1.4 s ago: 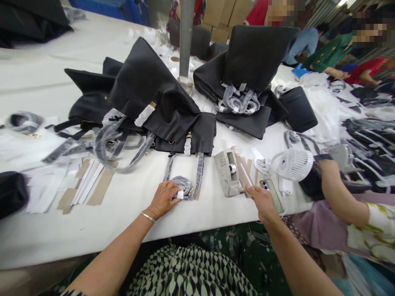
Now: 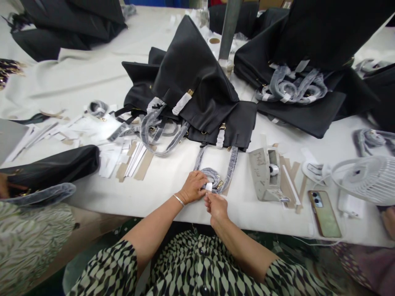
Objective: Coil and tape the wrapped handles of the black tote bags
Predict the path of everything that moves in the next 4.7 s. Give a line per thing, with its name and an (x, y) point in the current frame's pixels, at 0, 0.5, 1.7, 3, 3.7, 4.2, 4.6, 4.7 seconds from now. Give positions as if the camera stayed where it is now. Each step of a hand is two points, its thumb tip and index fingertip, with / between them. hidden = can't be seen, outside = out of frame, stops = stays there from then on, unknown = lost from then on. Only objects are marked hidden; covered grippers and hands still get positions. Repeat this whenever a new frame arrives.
black tote bag with wrapped handles: (233, 127) (233, 127) (233, 127) (233, 127) (233, 127) (231, 121) (270, 88) (306, 77)
coiled plastic-wrapped strap: (211, 179) (209, 181) (211, 163) (207, 171) (206, 175) hidden hidden hidden
small piece of clear tape: (207, 192) (208, 191) (218, 174) hidden hidden hidden hidden hidden
left hand: (207, 189)/(209, 183) (206, 190)/(209, 183) (217, 171)/(211, 169) (212, 175)/(206, 173) (210, 189)/(207, 180) unknown
right hand: (207, 190)/(208, 194) (208, 189)/(208, 195) (218, 175)/(216, 182) (216, 171)/(207, 180) (239, 157)/(242, 155) (239, 122)/(242, 127) (302, 70)/(308, 77) (373, 35)/(378, 47)

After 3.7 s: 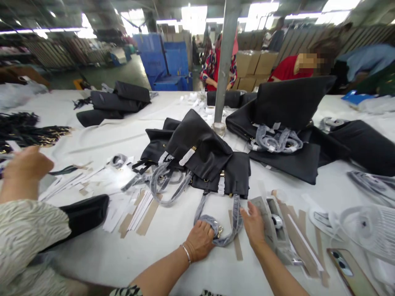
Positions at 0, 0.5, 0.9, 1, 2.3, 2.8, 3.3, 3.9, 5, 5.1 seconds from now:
black tote bag with wrapped handles: (231, 174) (229, 170) (251, 151) (273, 147) (262, 133) stops
black tote bag with wrapped handles: (197, 146) (197, 146) (197, 146) (197, 146) (197, 146) (201, 147) (209, 164) (205, 179) (203, 183) (202, 183)
coiled plastic-wrapped strap: (211, 226) hidden hidden hidden (246, 128) stops
right hand: (240, 206)/(244, 204) (235, 173)/(238, 177) (268, 144)/(273, 149) (300, 131)/(306, 138) (241, 150)/(241, 152) (221, 160)/(222, 159) (243, 169)/(248, 165) (197, 262)/(195, 248) (202, 259)/(203, 259) (201, 262)/(201, 261)

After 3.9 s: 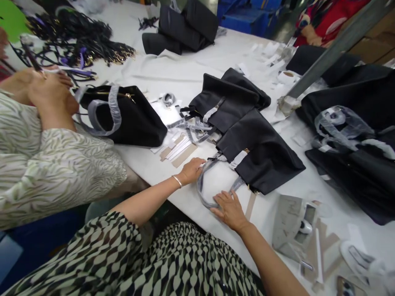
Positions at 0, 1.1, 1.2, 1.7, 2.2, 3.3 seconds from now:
left hand: (201, 169)/(206, 163) (201, 182)/(202, 184) (201, 180)/(201, 183) (198, 177)/(200, 180) (197, 205)/(198, 197) (211, 213)/(209, 211)
right hand: (212, 208)/(213, 198) (217, 209)/(217, 209) (216, 210)/(215, 210) (223, 218)/(214, 209) (215, 214)/(212, 204) (255, 187)/(248, 187)

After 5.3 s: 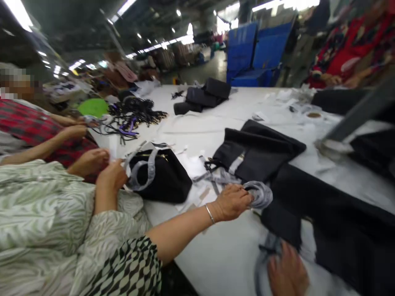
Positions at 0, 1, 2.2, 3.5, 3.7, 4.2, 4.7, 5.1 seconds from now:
coiled plastic-wrapped strap: (258, 195) outside outside outside outside outside outside outside
left hand: (247, 208)/(249, 199) outside outside outside outside outside outside outside
right hand: (272, 252)/(281, 238) outside outside outside outside outside outside outside

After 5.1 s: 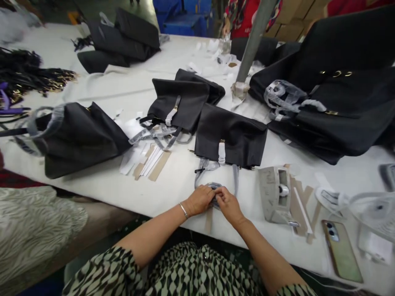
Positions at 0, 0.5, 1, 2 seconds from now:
left hand: (213, 200)/(216, 193) (214, 198)/(214, 189) (210, 190)/(216, 180) (210, 201)/(213, 196)

